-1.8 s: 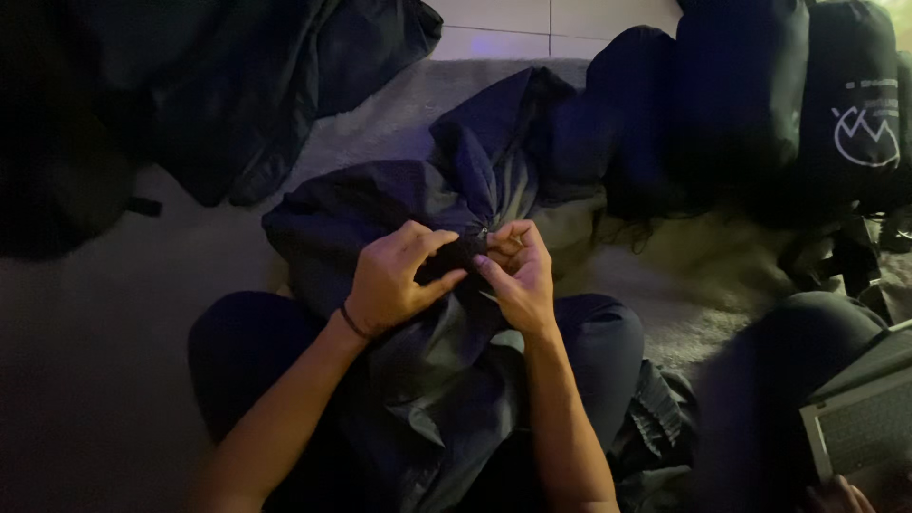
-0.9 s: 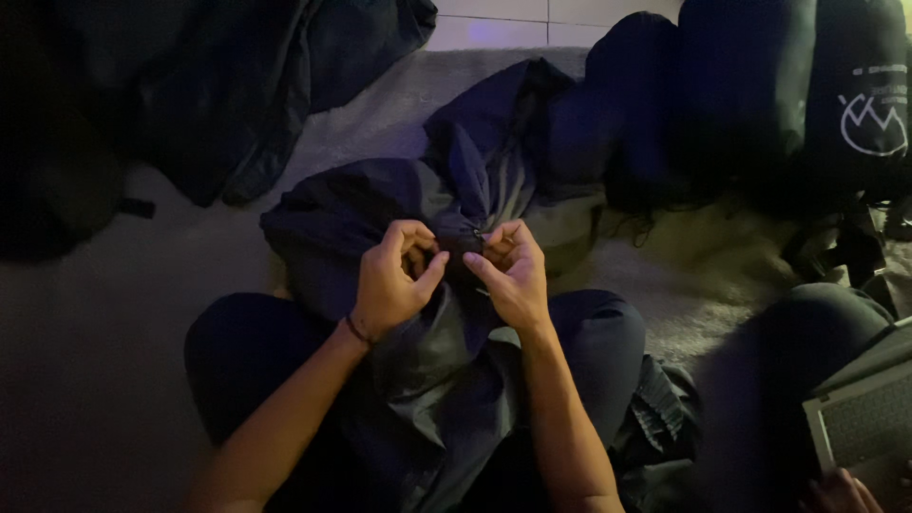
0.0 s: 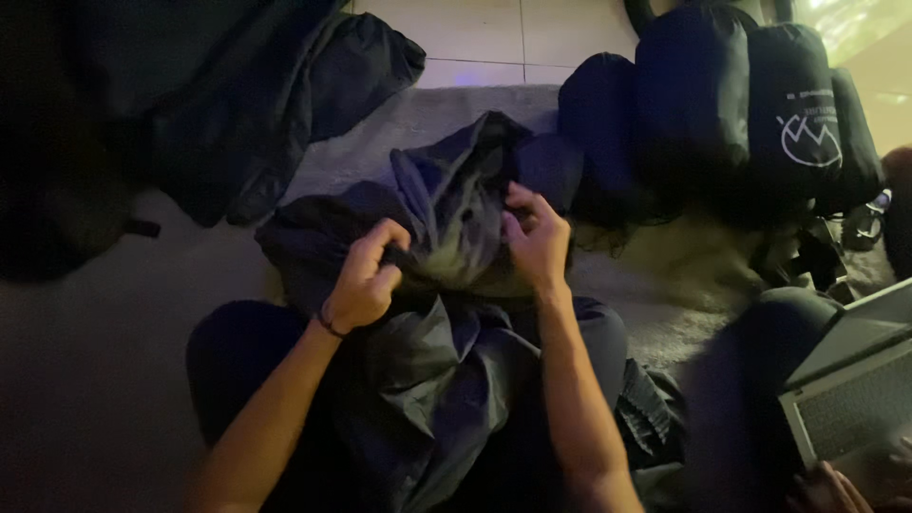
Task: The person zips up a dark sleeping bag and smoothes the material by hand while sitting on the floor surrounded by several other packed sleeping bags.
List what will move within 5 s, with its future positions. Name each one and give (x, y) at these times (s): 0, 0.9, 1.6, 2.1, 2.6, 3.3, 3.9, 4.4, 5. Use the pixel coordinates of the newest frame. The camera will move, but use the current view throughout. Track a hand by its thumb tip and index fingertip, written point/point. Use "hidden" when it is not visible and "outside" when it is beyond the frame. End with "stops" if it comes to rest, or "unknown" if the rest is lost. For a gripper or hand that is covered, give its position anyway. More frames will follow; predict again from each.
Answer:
dark unpacked sleeping bag: (428, 278) (392, 170) (395, 299) (426, 294) (426, 233) (425, 226) (425, 221) (410, 215) (419, 212)
left hand: (388, 274)/(405, 252) (310, 220)/(313, 213) (338, 265)/(332, 270) (411, 341)/(424, 326) (374, 246)/(365, 228) (389, 263)/(376, 222) (464, 339)/(438, 340) (366, 207)/(360, 177) (453, 294)/(439, 248)
right hand: (505, 216)/(509, 207) (544, 109)/(575, 88) (435, 267)/(436, 253) (390, 166)/(406, 165) (544, 93)/(503, 90) (471, 178)/(478, 178) (471, 228)/(483, 228) (413, 286)/(443, 245) (539, 217)/(519, 195)

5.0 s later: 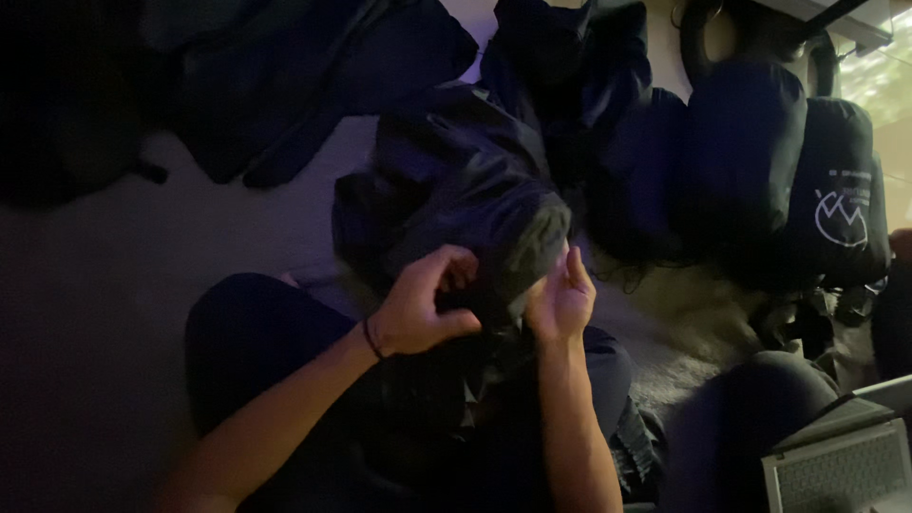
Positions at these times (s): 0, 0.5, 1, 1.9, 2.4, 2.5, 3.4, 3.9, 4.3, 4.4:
left hand: (483, 317)/(472, 263) (420, 221)/(417, 216) (476, 329)/(469, 319) (471, 292)/(456, 293) (475, 316)/(454, 290) (484, 317)/(454, 290) (465, 293)/(463, 301) (485, 298)/(462, 319) (485, 339)/(474, 311) (489, 341)/(475, 308)
right hand: (574, 247)/(558, 222) (458, 285)/(461, 291) (510, 292)/(505, 290) (492, 268)/(491, 261) (465, 279)/(468, 284) (470, 277)/(470, 282) (506, 295)/(506, 275) (496, 295)/(485, 291) (503, 302)/(489, 292) (503, 300)/(488, 287)

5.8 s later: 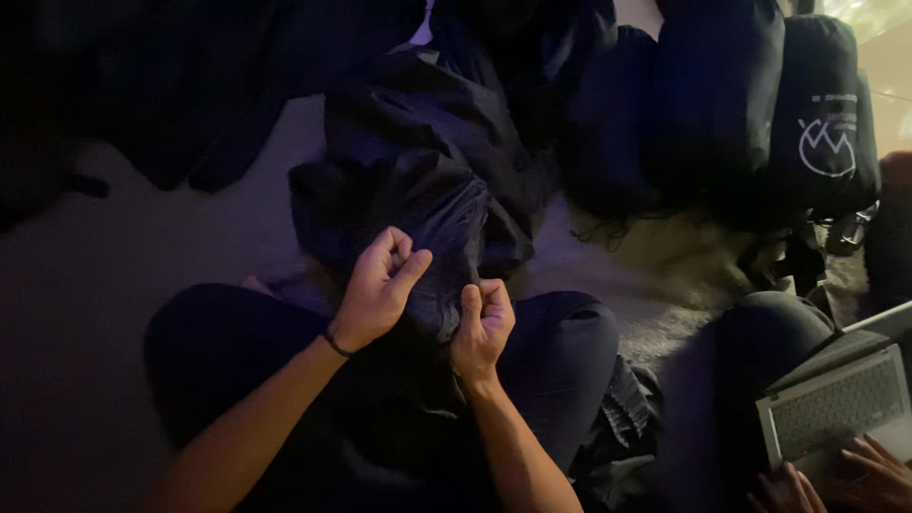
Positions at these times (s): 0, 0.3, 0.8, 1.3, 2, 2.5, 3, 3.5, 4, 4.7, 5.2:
left hand: (425, 252)/(405, 263) (425, 253)/(409, 256) (412, 245)/(415, 275) (411, 246)/(422, 270) (443, 331)/(426, 316) (436, 263)/(421, 282) (437, 302)/(430, 289) (441, 306)/(437, 263) (439, 258)/(444, 279) (477, 317)/(434, 332) (430, 248)/(412, 289)
right hand: (475, 282)/(465, 301) (491, 283)/(472, 303) (481, 280)/(469, 283) (423, 304)/(429, 309) (476, 278)/(467, 295) (440, 288)/(435, 303) (470, 277)/(450, 299) (472, 277)/(458, 283) (478, 274)/(460, 281) (470, 275)/(459, 293) (470, 276)/(463, 292)

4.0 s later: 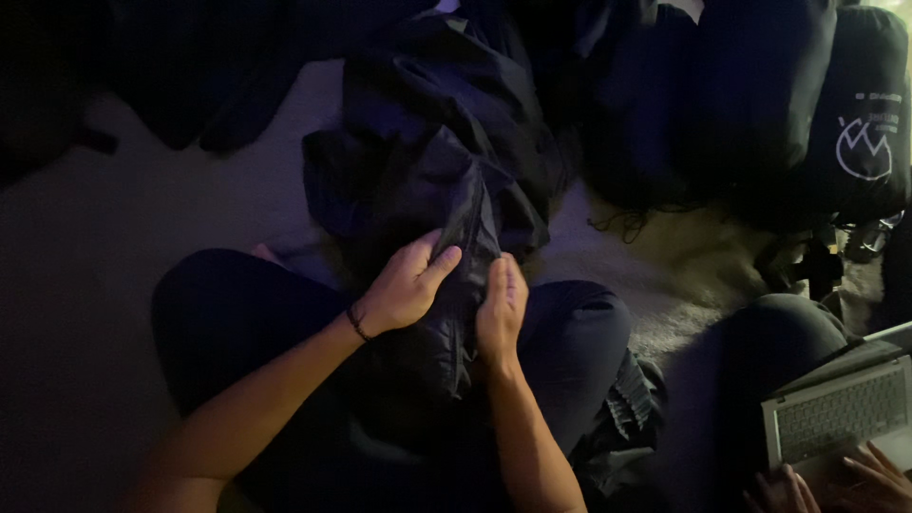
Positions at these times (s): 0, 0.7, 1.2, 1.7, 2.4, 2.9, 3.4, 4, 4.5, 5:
left hand: (459, 237)/(462, 259) (494, 299)/(449, 312) (450, 225)/(429, 266) (457, 235)/(463, 250) (440, 225)/(444, 227) (449, 247)/(448, 241) (468, 263)/(469, 243) (437, 251)/(436, 238) (442, 217)/(434, 224) (448, 226)/(443, 236)
right hand: (496, 256)/(476, 262) (487, 256)/(474, 274) (487, 257)/(479, 273) (484, 257)/(472, 271) (494, 257)/(484, 273) (492, 256)/(482, 278) (513, 252)/(480, 263) (506, 254)/(496, 269) stops

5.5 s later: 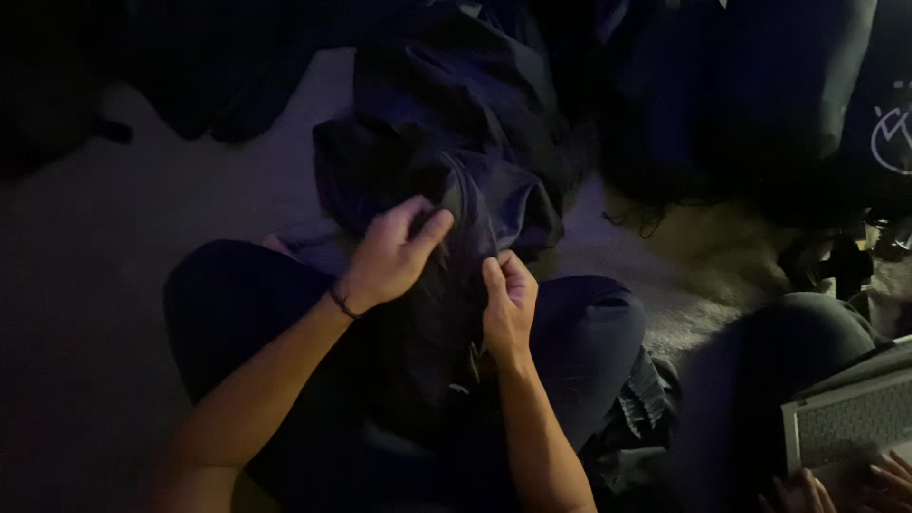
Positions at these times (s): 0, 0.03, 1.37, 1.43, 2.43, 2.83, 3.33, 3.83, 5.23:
left hand: (450, 218)/(439, 237) (455, 223)/(439, 246) (445, 211)/(453, 205) (442, 209)/(451, 203) (446, 222)/(447, 239) (445, 215)/(426, 241) (424, 190)/(411, 222) (456, 231)/(438, 233) (428, 214)/(425, 208)

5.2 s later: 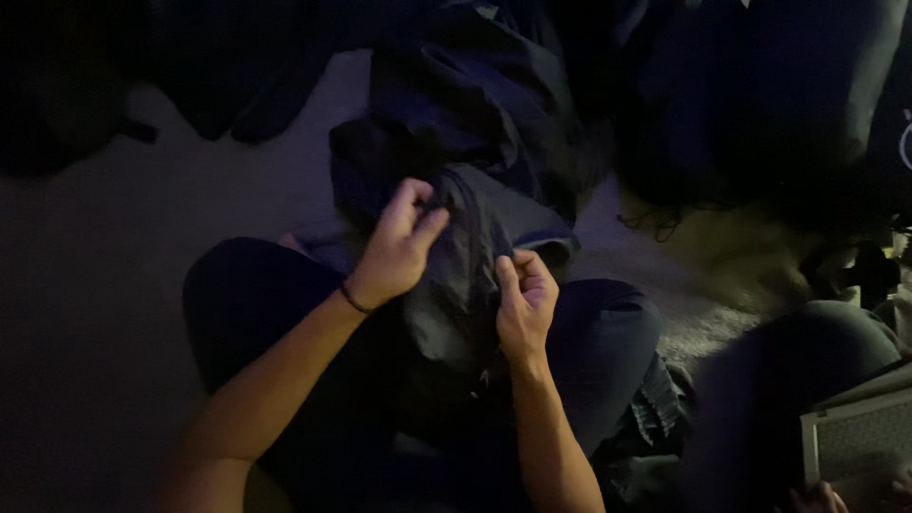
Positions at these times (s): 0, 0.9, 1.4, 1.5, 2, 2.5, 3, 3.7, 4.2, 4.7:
dark unpacked sleeping bag: (465, 182) (464, 183) (465, 184) (461, 184) (462, 186) (464, 187) (462, 185) (453, 219) (454, 220) (452, 238)
left hand: (442, 214)/(438, 207) (431, 183)/(438, 183) (477, 247)/(488, 204) (473, 240)/(480, 207) (481, 249)/(463, 231) (436, 206)/(440, 226) (468, 235)/(458, 272) (434, 252)/(450, 209) (433, 314)/(458, 285) (433, 317)/(427, 324)
right hand: (502, 257)/(497, 264) (424, 342)/(444, 344) (459, 294)/(458, 293) (456, 290)/(459, 299) (539, 253)/(530, 259) (463, 273)/(470, 279) (519, 254)/(517, 263) (495, 269)/(489, 274) (512, 266)/(496, 286) (453, 320)/(463, 334)

